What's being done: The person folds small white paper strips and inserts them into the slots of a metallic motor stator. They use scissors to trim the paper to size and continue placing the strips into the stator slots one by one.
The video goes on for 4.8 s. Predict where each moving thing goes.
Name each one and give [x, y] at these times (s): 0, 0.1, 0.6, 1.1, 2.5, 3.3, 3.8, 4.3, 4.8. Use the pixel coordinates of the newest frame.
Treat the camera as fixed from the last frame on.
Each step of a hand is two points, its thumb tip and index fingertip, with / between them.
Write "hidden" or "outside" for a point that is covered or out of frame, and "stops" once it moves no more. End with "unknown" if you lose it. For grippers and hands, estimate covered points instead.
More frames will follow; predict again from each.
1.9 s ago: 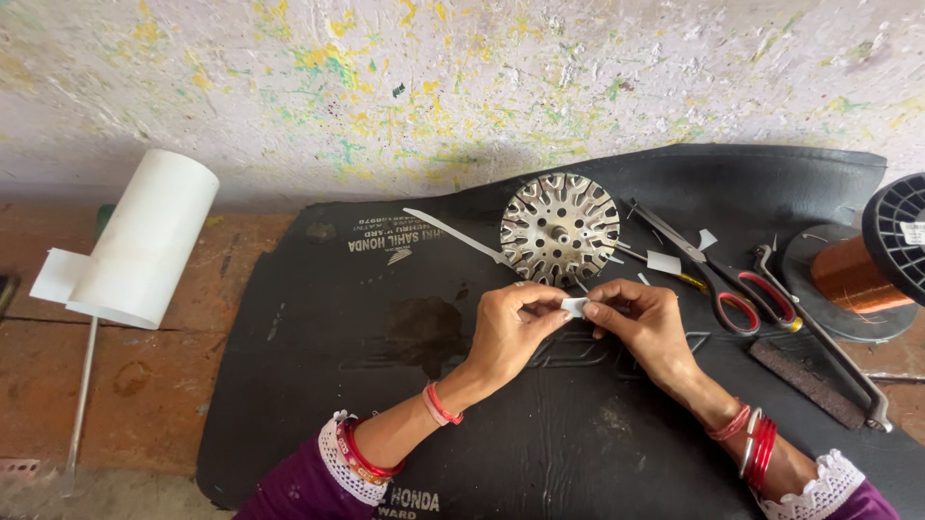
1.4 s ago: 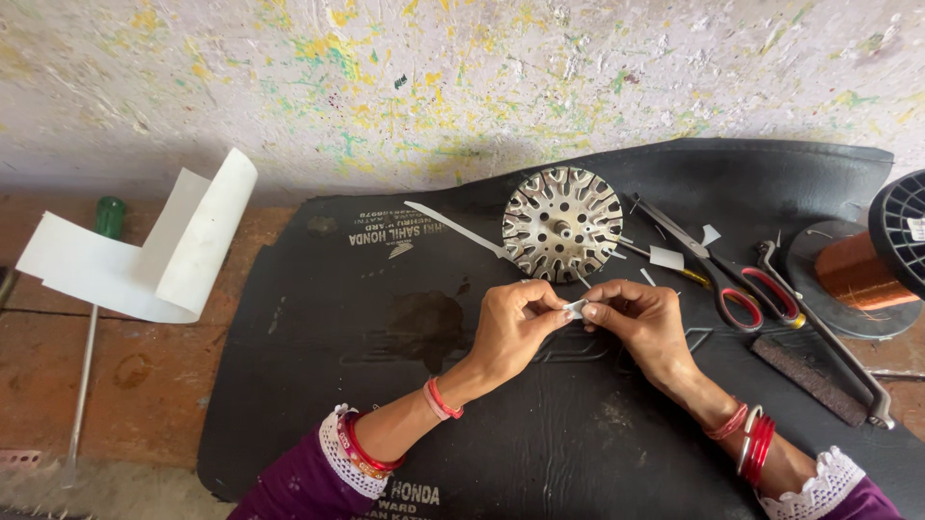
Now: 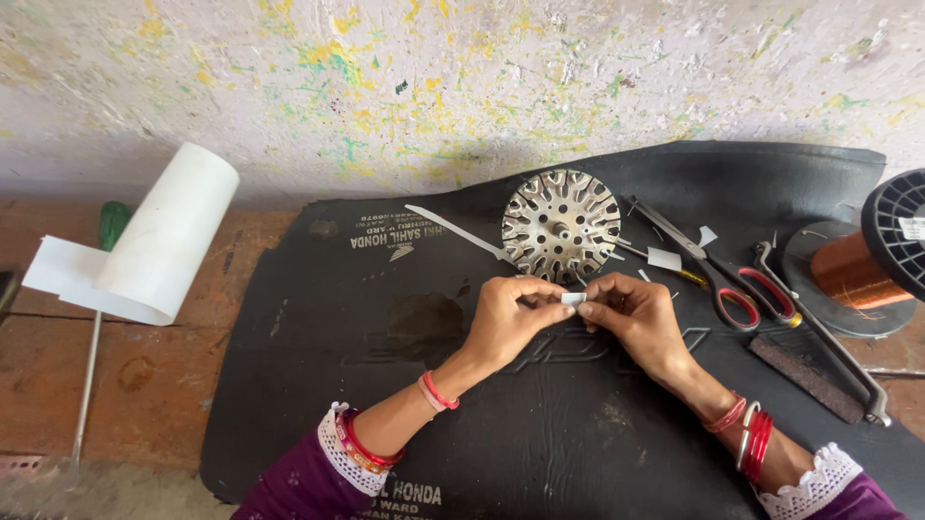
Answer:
small white paper piece: [572, 299] [571, 302] [572, 307] [565, 306] [559, 313] stops
left hand: [565, 309]/[568, 296] [563, 304]/[568, 293] [559, 314]/[563, 305] [555, 306]/[552, 301] [552, 322]/[540, 326] [556, 316]/[545, 311] [557, 315]/[548, 314] [556, 322]/[542, 325] [556, 322]/[547, 322]
right hand: [584, 307]/[583, 300] [582, 309]/[580, 300] [583, 311]/[582, 294] [578, 312]/[576, 298] [582, 328]/[570, 322] [574, 312]/[570, 301] [581, 318]/[567, 302] [573, 333]/[571, 321] [573, 320]/[567, 309]

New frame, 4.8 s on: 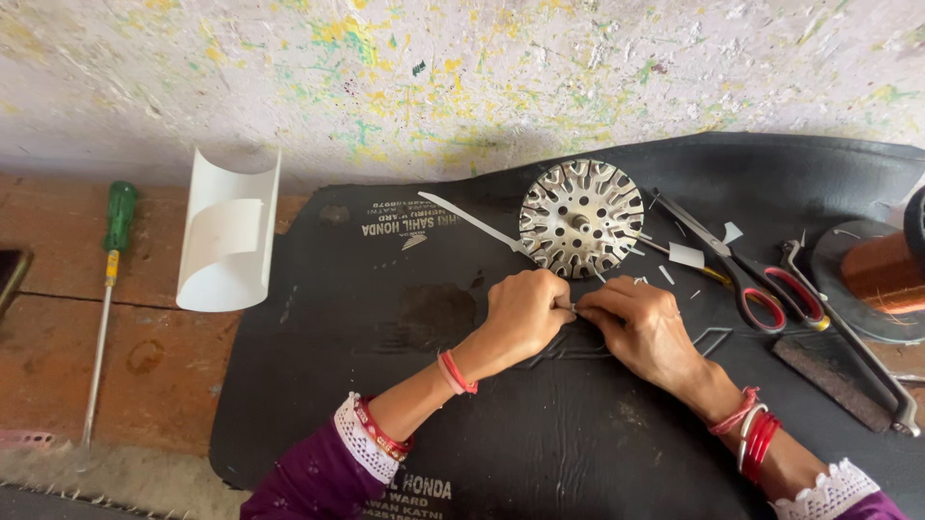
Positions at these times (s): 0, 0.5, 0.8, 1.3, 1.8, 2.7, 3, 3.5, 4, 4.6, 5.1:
small white paper piece: [574, 308] [574, 313] [577, 306] [600, 284] [599, 280] [599, 282] [596, 281] [603, 286] [605, 289] [599, 296] [603, 285]
left hand: [572, 316]/[562, 316] [564, 318]/[560, 316] [576, 331]/[567, 305] [590, 301]/[593, 283] [591, 297]/[593, 275] [592, 292]/[593, 278] [591, 291]/[593, 281] [595, 300]/[599, 281] [599, 304]/[601, 289] [595, 301]/[594, 300] [596, 300]/[590, 269]
right hand: [589, 314]/[584, 303] [584, 316]/[590, 309] [589, 307]/[592, 298] [616, 290]/[618, 280] [611, 296]/[611, 275] [610, 296]/[605, 273] [609, 299]/[605, 278] [619, 295]/[613, 287] [617, 299]/[614, 292] [612, 303]/[609, 301] [619, 297]/[618, 292]

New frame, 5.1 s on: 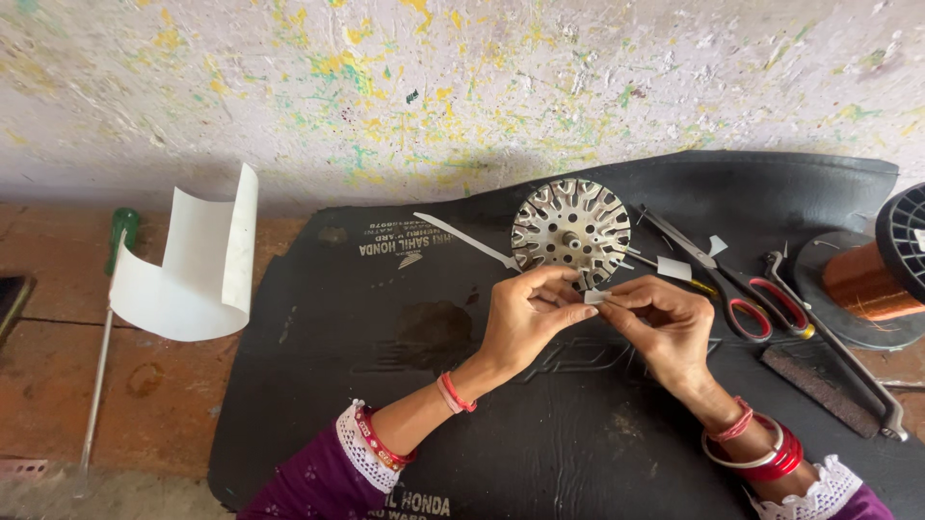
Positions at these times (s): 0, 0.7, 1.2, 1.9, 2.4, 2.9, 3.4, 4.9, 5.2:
left hand: [588, 310]/[581, 281] [590, 307]/[588, 300] [585, 304]/[585, 294] [589, 312]/[589, 303] [582, 306]/[588, 285] [580, 298]/[585, 287] [580, 299]/[584, 283] [587, 311]/[586, 304] [593, 318]/[589, 308]
right hand: [610, 307]/[608, 302] [607, 309]/[605, 305] [602, 313]/[598, 291] [606, 309]/[602, 306] [601, 316]/[600, 288] [595, 322]/[598, 279] [595, 317]/[595, 298] [604, 313]/[601, 304] [604, 313]/[601, 305]

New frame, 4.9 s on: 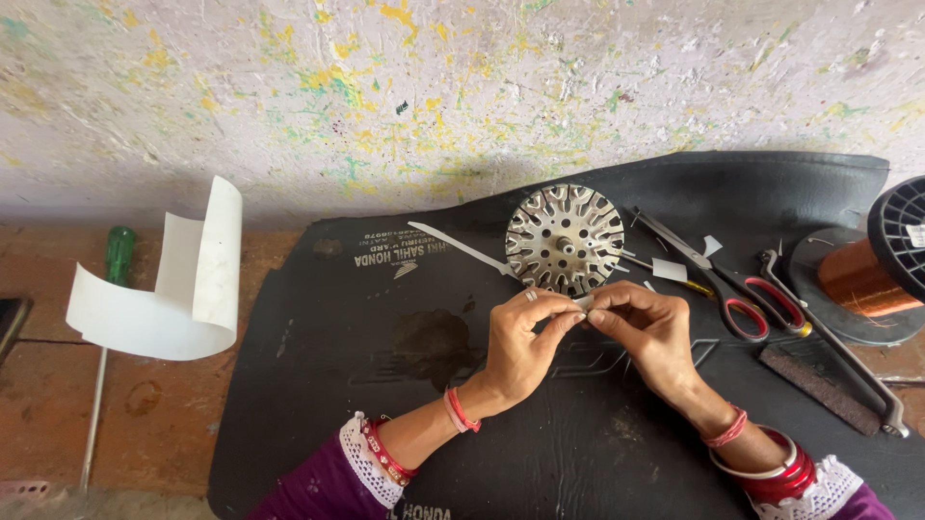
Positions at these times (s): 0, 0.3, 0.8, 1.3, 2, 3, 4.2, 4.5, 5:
left hand: [578, 314]/[577, 307] [585, 322]/[581, 311] [584, 321]/[580, 309] [587, 320]/[582, 305] [579, 307]/[583, 289] [576, 305]/[576, 293] [573, 305]/[572, 296] [568, 310]/[565, 305] [557, 328]/[557, 324]

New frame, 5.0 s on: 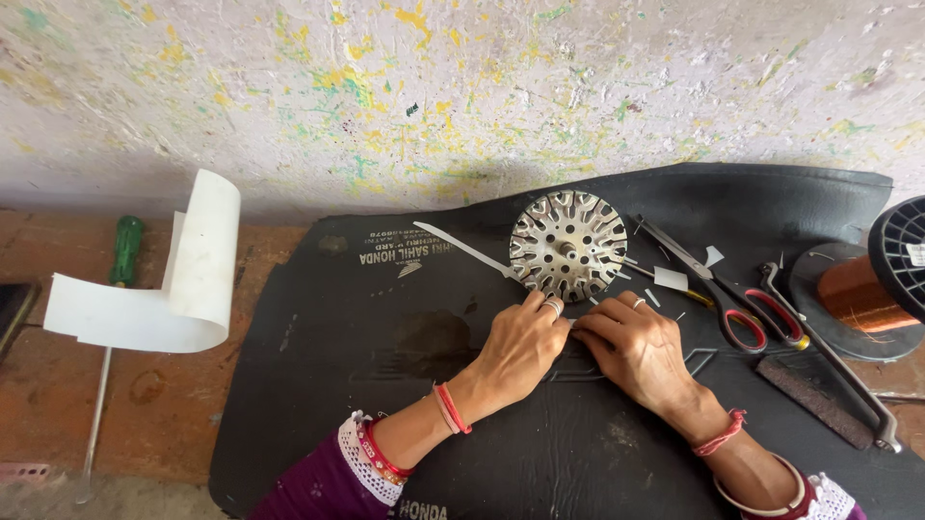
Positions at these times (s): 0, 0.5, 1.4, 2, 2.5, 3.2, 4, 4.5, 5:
small white paper piece: [569, 322] [567, 322] [574, 311] [580, 304] [583, 306] [582, 311] [583, 308] [585, 311] [621, 272]
left hand: [554, 333]/[554, 329] [557, 326]/[551, 325] [544, 331]/[548, 328] [576, 320]/[576, 299] [577, 319]/[576, 308] [578, 322]/[579, 311] [578, 320]/[575, 311] [581, 321]/[579, 309] [555, 177]/[543, 160]
right hand: [583, 334]/[584, 324] [581, 330]/[581, 322] [583, 322]/[585, 323] [593, 321]/[591, 303] [591, 326]/[589, 298] [594, 320]/[591, 312] [589, 322]/[582, 306] [594, 321]/[592, 306] [635, 282]/[632, 277]

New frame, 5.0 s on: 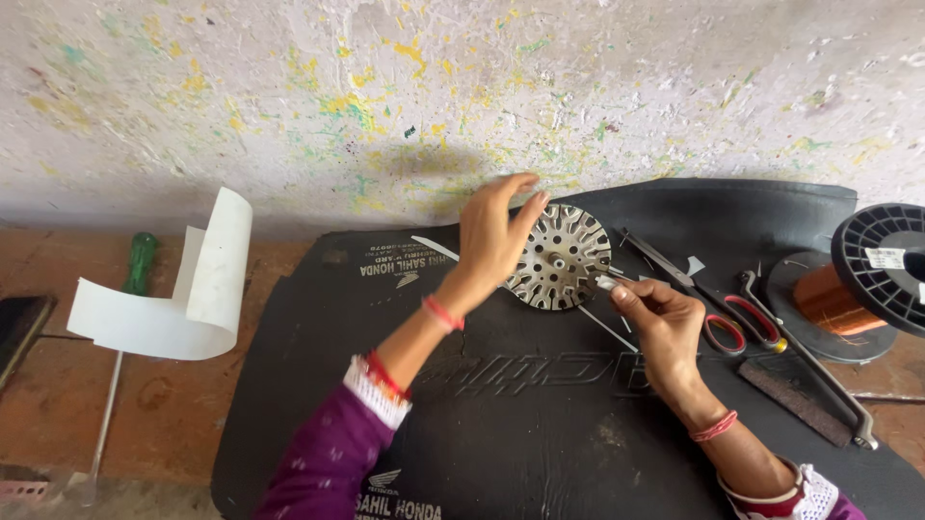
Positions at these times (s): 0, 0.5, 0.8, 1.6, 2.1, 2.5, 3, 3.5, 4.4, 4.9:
small white paper piece: [606, 283] [610, 281] [605, 271] [571, 237] [577, 240] [581, 241] [588, 242] [585, 246] [586, 248] [578, 250]
round slotted metal motor stator: [556, 257] [550, 260] [539, 264] [542, 277] [551, 279] stops
left hand: [543, 196]/[533, 181] [574, 203]/[562, 212] [537, 217]/[540, 237] [556, 234]/[564, 235] [568, 240]/[574, 235] [568, 240]/[574, 234] [567, 239]/[575, 236] [573, 245]/[580, 242] [575, 249]/[582, 244] [566, 243]/[575, 240]
right hand: [619, 293]/[616, 288] [623, 288]/[618, 288] [615, 278]/[612, 276] [582, 242]/[581, 240] [585, 243]/[586, 245] [587, 245]/[587, 245] [586, 251]/[597, 239] [591, 248]/[592, 246] [595, 249]/[595, 254] [578, 261]/[589, 243]

